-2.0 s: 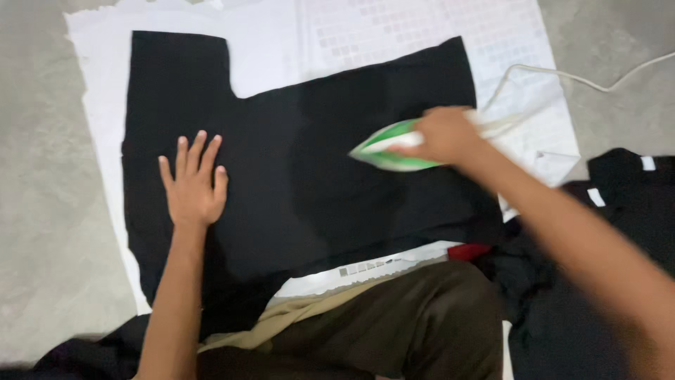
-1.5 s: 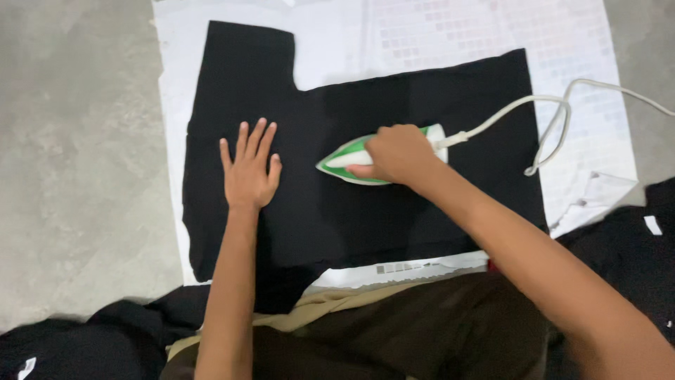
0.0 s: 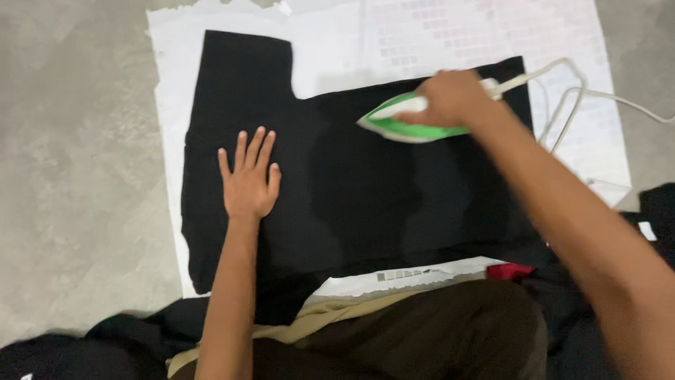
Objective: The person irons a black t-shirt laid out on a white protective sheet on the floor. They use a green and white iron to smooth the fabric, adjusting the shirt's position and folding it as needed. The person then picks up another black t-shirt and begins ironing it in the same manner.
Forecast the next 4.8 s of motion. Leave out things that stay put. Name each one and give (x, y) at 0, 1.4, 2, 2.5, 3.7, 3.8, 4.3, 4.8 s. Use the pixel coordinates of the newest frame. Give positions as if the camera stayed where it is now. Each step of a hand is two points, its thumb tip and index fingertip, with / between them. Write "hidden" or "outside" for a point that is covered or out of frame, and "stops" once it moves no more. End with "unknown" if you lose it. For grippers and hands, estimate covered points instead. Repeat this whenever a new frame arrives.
green and white iron: (424, 116) (491, 121) (438, 131) (458, 145) (257, 174) (256, 167) (248, 181) (413, 151)
left hand: (274, 164)/(271, 133) (264, 168)/(262, 137) (261, 167)/(263, 135) (260, 167)/(262, 134) (218, 223)/(195, 147) (218, 224)/(193, 147) (218, 223)/(192, 144) (216, 221)/(195, 141)
right hand: (392, 118)/(432, 111) (461, 105)/(503, 111) (412, 126)/(445, 121) (443, 150)/(472, 143) (222, 177)/(263, 155) (223, 176)/(264, 153) (213, 188)/(254, 167) (388, 154)/(421, 144)

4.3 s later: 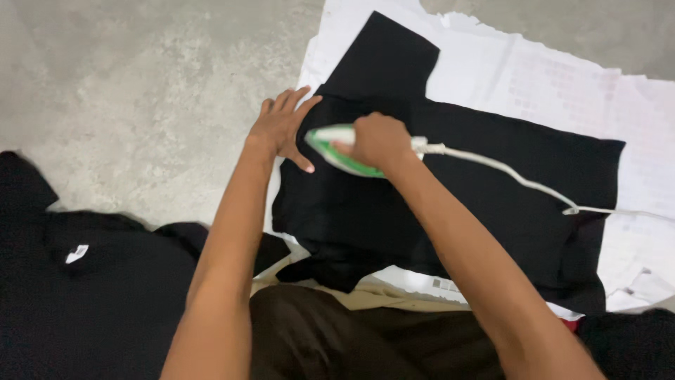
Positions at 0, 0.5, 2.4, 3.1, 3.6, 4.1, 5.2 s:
green and white iron: (359, 150) (510, 181) hidden (665, 231) outside outside (618, 280)
black t-shirt: (432, 192) (432, 192) (435, 185) (470, 180) (431, 184) (402, 187) (466, 180)
left hand: (309, 177)/(318, 99) (304, 175)/(316, 99) (297, 132)/(292, 128) (331, 77)/(316, 78) (326, 65)/(313, 35) (582, 192)/(583, 188) (365, 63)/(362, 51)
right hand: (331, 143)/(364, 140) (490, 174)/(515, 179) unknown

